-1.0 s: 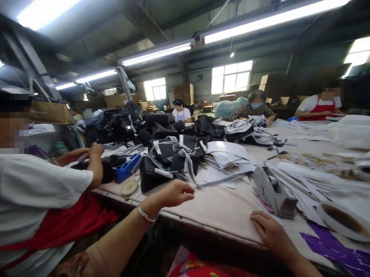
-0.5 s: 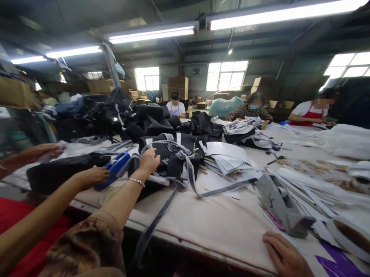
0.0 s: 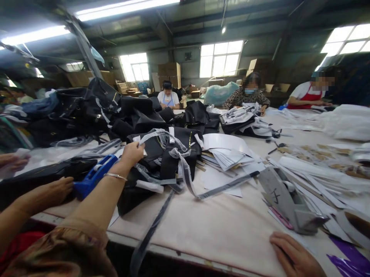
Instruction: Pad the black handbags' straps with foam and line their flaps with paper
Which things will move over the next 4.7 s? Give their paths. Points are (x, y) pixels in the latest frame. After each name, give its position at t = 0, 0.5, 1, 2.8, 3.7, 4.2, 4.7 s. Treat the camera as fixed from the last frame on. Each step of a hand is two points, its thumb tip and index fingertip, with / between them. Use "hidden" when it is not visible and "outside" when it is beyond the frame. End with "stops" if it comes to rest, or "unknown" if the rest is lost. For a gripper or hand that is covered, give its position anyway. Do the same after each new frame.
black handbag with gold zipper and wrapped straps: (180, 154) (180, 157) (181, 157) (183, 153) (165, 230) outside (184, 236)
left hand: (146, 146)/(144, 149) (202, 195)/(198, 189) (225, 214)/(217, 214) (189, 129)/(185, 126) (134, 246)/(126, 224) unknown

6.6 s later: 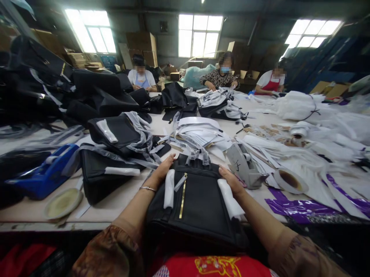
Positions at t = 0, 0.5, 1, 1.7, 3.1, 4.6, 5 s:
black handbag with gold zipper and wrapped straps: (195, 202) (212, 227) (209, 229) (211, 232) (213, 225) hidden (211, 218)
right hand: (219, 167)/(214, 165) (228, 172)/(217, 173) unknown

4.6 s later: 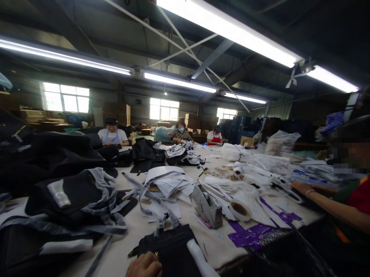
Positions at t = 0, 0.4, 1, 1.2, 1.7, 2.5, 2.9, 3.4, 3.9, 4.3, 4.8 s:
black handbag with gold zipper and wrapped straps: hidden (175, 262) outside outside outside outside outside outside outside outside outside
white foam sheet: hidden hidden (180, 246) (165, 231) (158, 208) outside outside (193, 245) (187, 249) (180, 260) (181, 260)

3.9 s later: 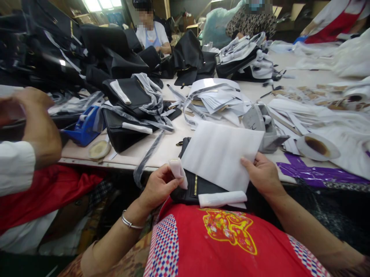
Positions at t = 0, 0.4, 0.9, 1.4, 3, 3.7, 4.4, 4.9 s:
black handbag with gold zipper and wrapped straps: (205, 186) (211, 189) (212, 184) (212, 183) (206, 180) stops
white foam sheet: (221, 155) (212, 159) (215, 161) (215, 161) (208, 167) stops
left hand: (183, 179)/(180, 174) (188, 162)/(184, 160) (185, 163)/(182, 167) (182, 175)/(180, 181) (202, 128)/(200, 128) (191, 94)/(191, 98) (227, 61)/(236, 67) (213, 132)/(216, 119)
right hand: (241, 159)/(242, 158) (234, 163)/(241, 160) (233, 197)/(231, 192) (247, 176)/(246, 178) (227, 158)/(225, 149) (234, 154)/(234, 144) (281, 93)/(288, 56) (364, 99)/(330, 128)

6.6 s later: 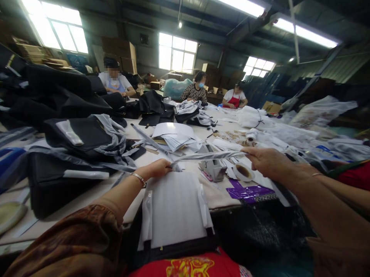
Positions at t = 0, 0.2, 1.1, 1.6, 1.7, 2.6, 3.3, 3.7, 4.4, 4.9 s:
black handbag with gold zipper and wrapped straps: (176, 221) (175, 222) (172, 223) (172, 223) (172, 223) (173, 225) (176, 232) stops
left hand: (173, 171)/(172, 174) (172, 171)/(171, 174) (181, 157)/(181, 147) (173, 131)/(180, 125) (166, 129)/(173, 123) (174, 142)/(176, 148) (185, 131)/(188, 142) (193, 175)/(186, 184) (178, 177)/(181, 179) (179, 185)/(174, 187)
right hand: (245, 156)/(240, 154) (245, 171)/(244, 175) (216, 136)/(228, 144) (213, 159)/(209, 155) (218, 164)/(220, 165) (190, 169)/(184, 174) (183, 188)/(173, 189) (176, 193)/(178, 205) (181, 182)/(185, 193) (183, 191)/(183, 195)

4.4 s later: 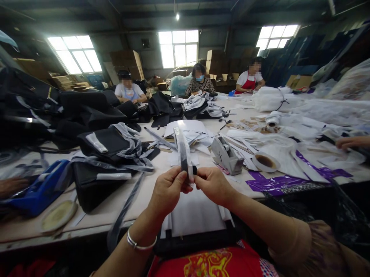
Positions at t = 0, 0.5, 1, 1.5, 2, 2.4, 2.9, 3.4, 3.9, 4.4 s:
black handbag with gold zipper and wrapped straps: (195, 225) (194, 223) (195, 225) (194, 225) (194, 225) (195, 224) (194, 224) (193, 222) (191, 217) (193, 226)
left hand: (187, 172)/(191, 174) (190, 180)/(186, 182) (188, 183)/(186, 187) (189, 187)/(193, 189) (184, 182)/(180, 189) (188, 190)/(187, 200) (182, 184)/(178, 190) (187, 195)/(187, 196) (186, 185)/(184, 190) (175, 184)/(176, 191)
right hand: (192, 177)/(197, 187) (195, 185)/(196, 189) (193, 183)/(196, 189) (186, 181)/(193, 189) (188, 190)/(189, 196) (183, 184)/(192, 188) (188, 193)/(188, 198) (181, 187)/(190, 190) (183, 179)/(189, 187) (184, 191)/(189, 197)

